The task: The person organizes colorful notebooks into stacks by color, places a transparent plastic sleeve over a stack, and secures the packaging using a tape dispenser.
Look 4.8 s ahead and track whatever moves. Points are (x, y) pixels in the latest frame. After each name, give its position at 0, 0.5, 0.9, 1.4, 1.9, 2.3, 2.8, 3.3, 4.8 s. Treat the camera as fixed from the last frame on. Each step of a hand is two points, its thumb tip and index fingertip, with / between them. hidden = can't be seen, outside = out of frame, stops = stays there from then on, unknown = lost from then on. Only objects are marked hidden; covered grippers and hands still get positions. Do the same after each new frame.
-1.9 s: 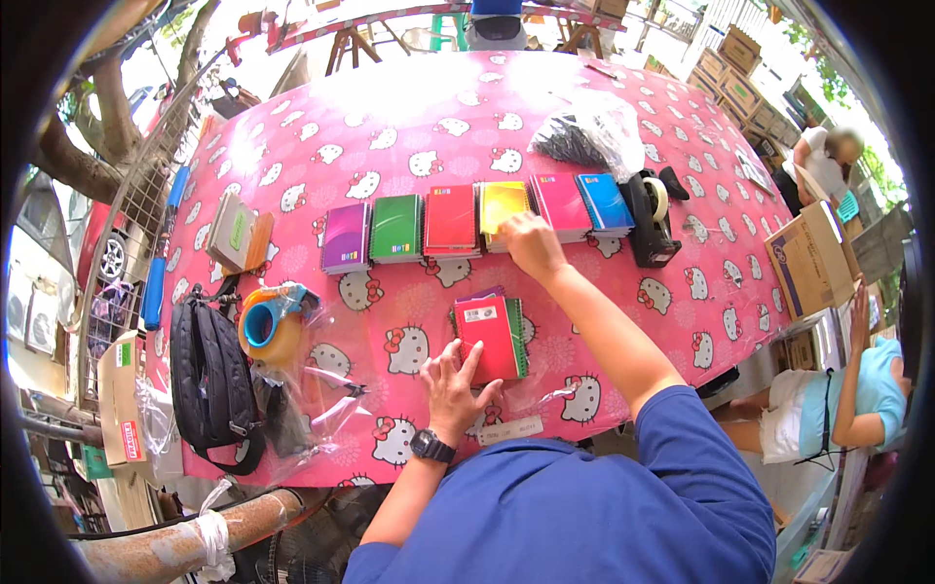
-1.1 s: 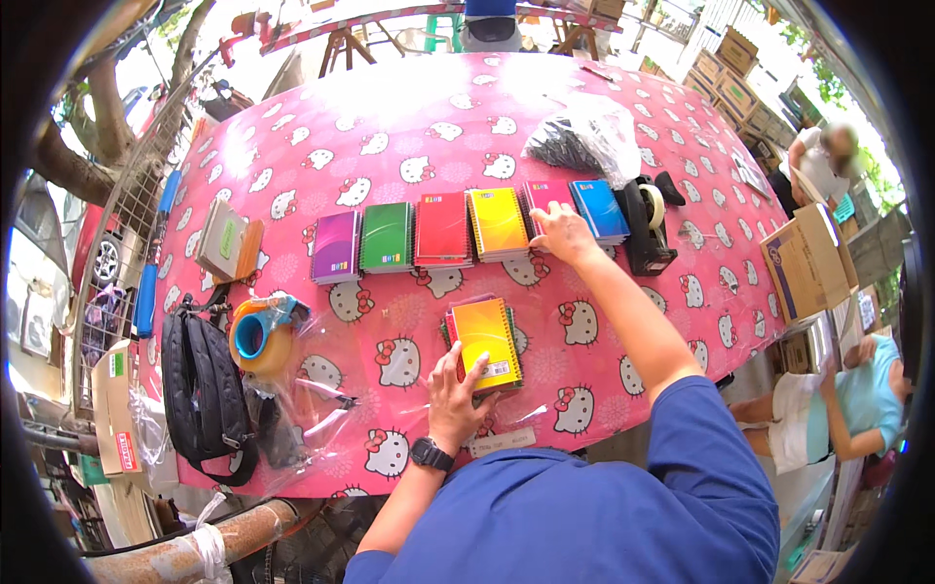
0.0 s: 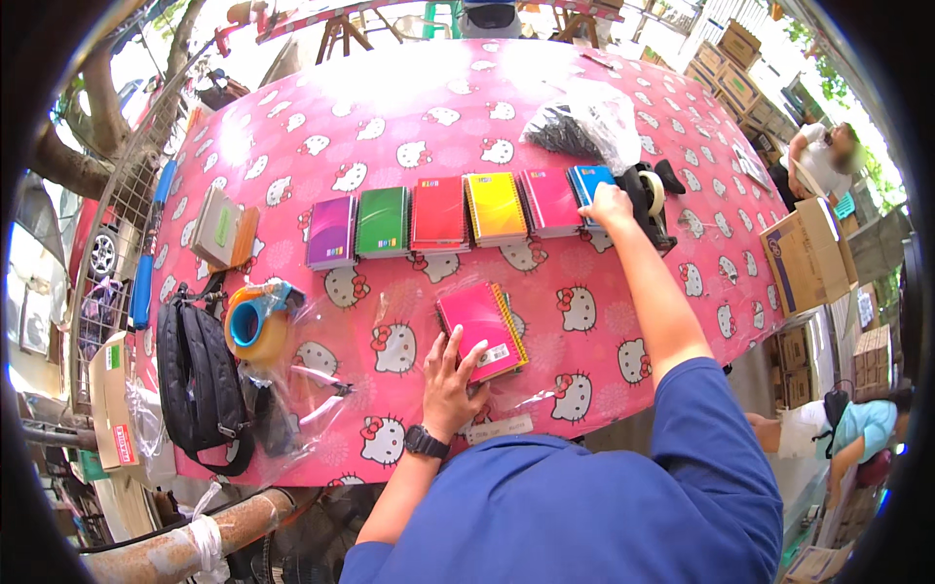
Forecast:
pink spiral notebook: (479, 331) (466, 358) hidden hidden hidden hidden hidden hidden hidden
blue spiral notebook: (593, 187) (489, 322) (482, 351) (475, 346) (467, 340) (461, 335) stops
stack of spiral notebooks: (479, 334) (481, 343) (477, 347) (472, 350) (466, 355) (460, 333) stops
clear plastic wrapping sheet: (475, 368) (475, 368) (475, 368) (475, 368) (475, 368) (475, 368) (509, 362) (466, 342) (452, 357)
left hand: (484, 386)/(483, 342) (451, 324)/(431, 314) (476, 330)/(459, 309) (476, 385)/(443, 321) (468, 375)/(444, 334) (455, 329)/(442, 317) (449, 324)/(406, 311) (468, 341)/(417, 314) (414, 377)/(410, 362)
right hand: (578, 213)/(601, 196) (523, 321)/(519, 304) (485, 334)/(500, 306) (479, 386)/(483, 319) (474, 380)/(473, 320) (501, 333)/(512, 287) (544, 340)/(548, 325) (469, 403)/(459, 382) (468, 336)/(466, 297)

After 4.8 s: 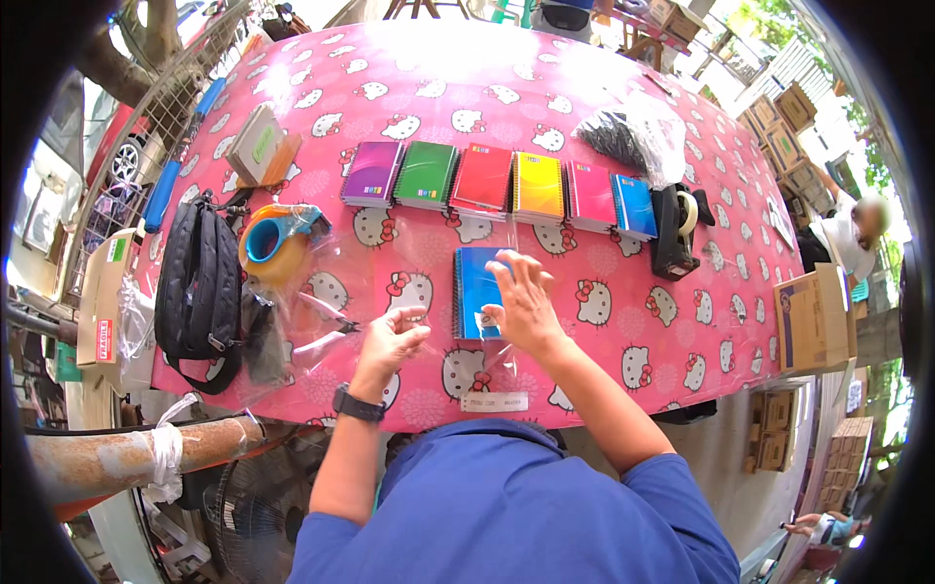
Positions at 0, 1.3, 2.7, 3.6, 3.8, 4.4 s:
stack of spiral notebooks: (479, 293) (492, 300) (488, 295) (490, 297) (494, 292) (510, 284)
clear plastic wrapping sheet: (475, 310) (491, 297) (494, 294) (493, 296) (496, 289) (518, 277)
left hand: (425, 328)/(424, 313) (475, 319)/(478, 274) (482, 323)/(486, 270) (487, 322)/(492, 265) (472, 287)/(460, 237) (506, 319)/(491, 254)
right hand: (487, 301)/(493, 262) (485, 341)/(490, 269) (687, 270)/(696, 268) (482, 295)/(510, 277) (521, 316)/(540, 292) (513, 316)/(543, 258)

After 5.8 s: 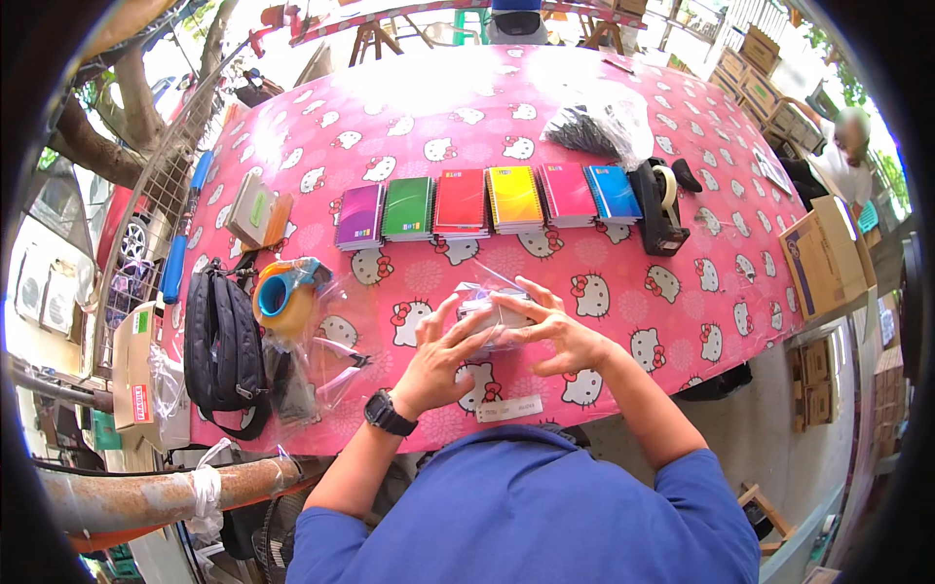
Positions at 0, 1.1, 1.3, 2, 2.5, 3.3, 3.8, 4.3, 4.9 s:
left hand: (468, 374)/(499, 332) (475, 377)/(505, 341) (471, 381)/(503, 343) (480, 385)/(510, 337) (491, 380)/(515, 326) (479, 298)/(483, 287) (475, 319)/(472, 290) (505, 261)/(498, 243) (475, 283)/(468, 250)
right hand: (532, 369)/(499, 343) (667, 251)/(665, 256) (593, 245)/(591, 253) (495, 326)/(518, 307) (498, 321)/(525, 305) (506, 318)/(501, 296) (495, 295)/(491, 291) (509, 315)/(509, 298) (499, 318)/(491, 301)

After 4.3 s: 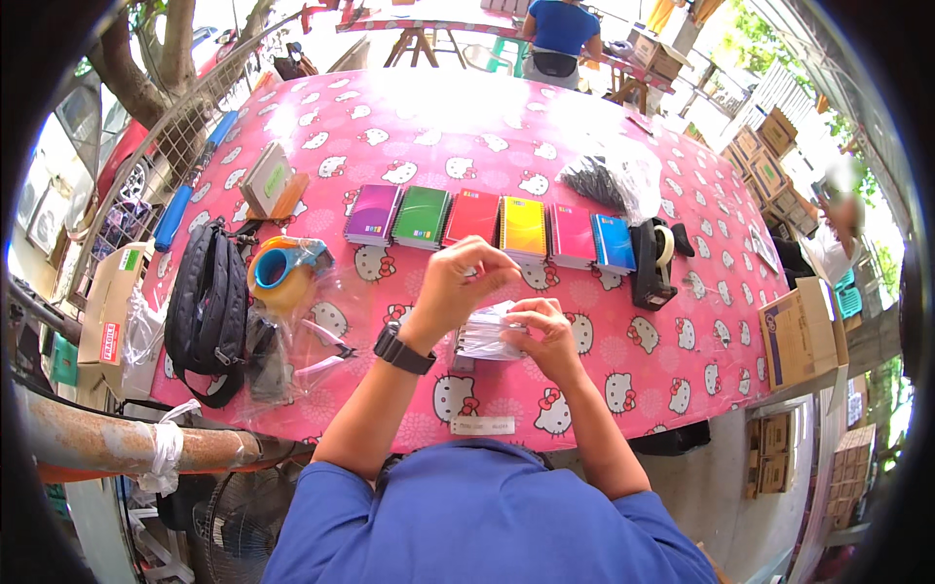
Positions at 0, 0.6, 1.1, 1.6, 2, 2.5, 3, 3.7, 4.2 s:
stack of spiral notebooks: (489, 337) (486, 343) (487, 348) (490, 348) (479, 349) (484, 348) (482, 346) (483, 346) (552, 322)
clear plastic wrapping sheet: (489, 330) (486, 336) (487, 345) (490, 344) (479, 349) (486, 345) (483, 344) (483, 344) (563, 322)
left hand: (514, 283)/(511, 265) (482, 297)/(480, 266) (483, 374)/(484, 343) (474, 343)/(456, 298) (509, 393)/(490, 342) (502, 392)/(499, 345) (506, 394)/(490, 335) (494, 394)/(477, 331) (548, 363)/(501, 270)
right hand: (502, 336)/(505, 319) (492, 336)/(486, 319) (497, 381)/(494, 343) (490, 340)/(506, 332) (481, 329)/(480, 323) (664, 283)/(664, 289) (630, 292)/(628, 297) (482, 328)/(495, 332) (552, 391)/(544, 351)

